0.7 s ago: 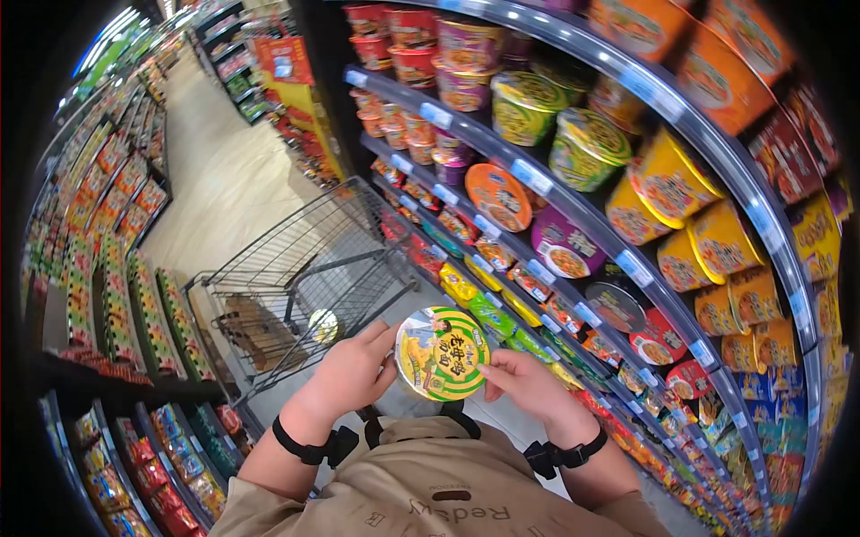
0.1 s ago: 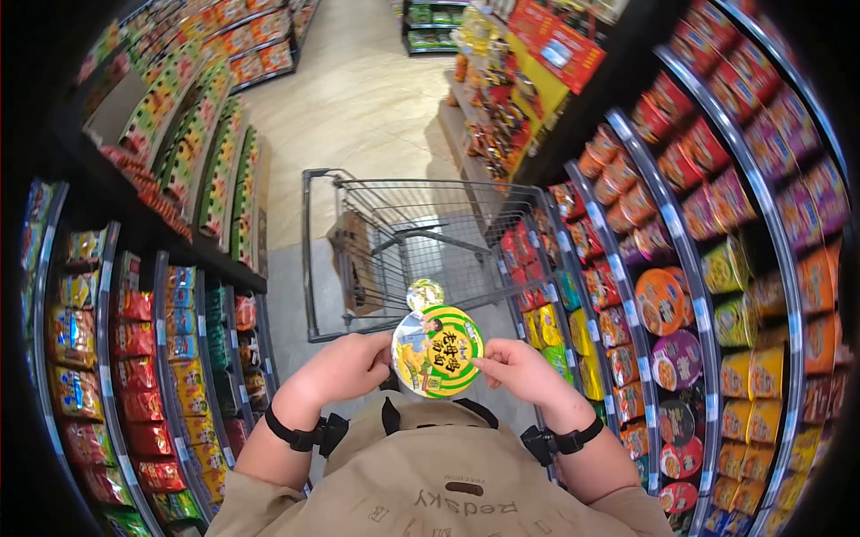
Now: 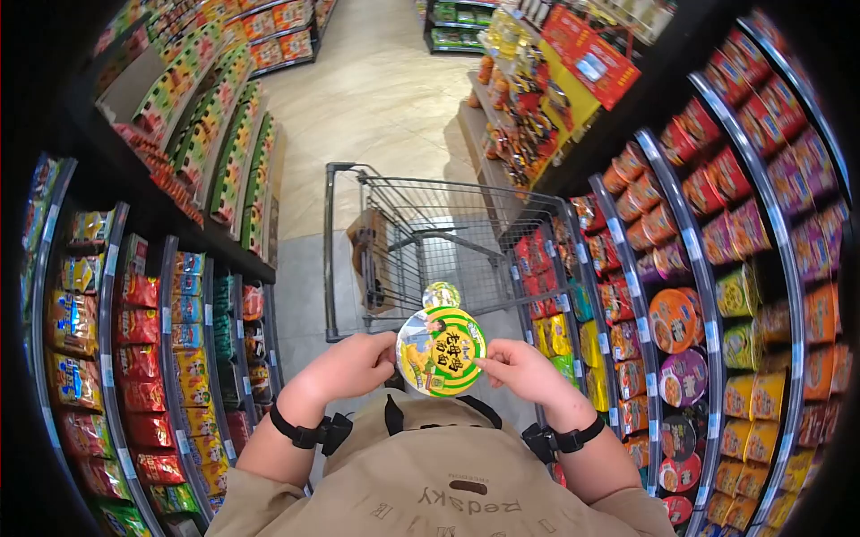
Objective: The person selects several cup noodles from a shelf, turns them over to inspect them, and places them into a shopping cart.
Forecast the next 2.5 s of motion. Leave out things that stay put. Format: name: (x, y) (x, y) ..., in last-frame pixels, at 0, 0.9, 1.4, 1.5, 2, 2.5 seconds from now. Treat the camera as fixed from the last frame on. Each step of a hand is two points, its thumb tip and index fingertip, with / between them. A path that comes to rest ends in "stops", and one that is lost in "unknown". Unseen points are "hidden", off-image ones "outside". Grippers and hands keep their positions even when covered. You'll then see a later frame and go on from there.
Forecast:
green and yellow cup noodles: (441, 352) (436, 276) (441, 292) stops
left hand: (387, 364)/(392, 357) (411, 280)/(405, 279) (424, 298)/(417, 300) (423, 297)/(417, 302) (425, 300)/(420, 299) (423, 298)/(422, 287)
right hand: (476, 362)/(487, 372) (457, 287)/(465, 292) (454, 296)/(453, 300) (453, 297)/(451, 302) (461, 305)/(461, 305) (463, 304)/(463, 301)

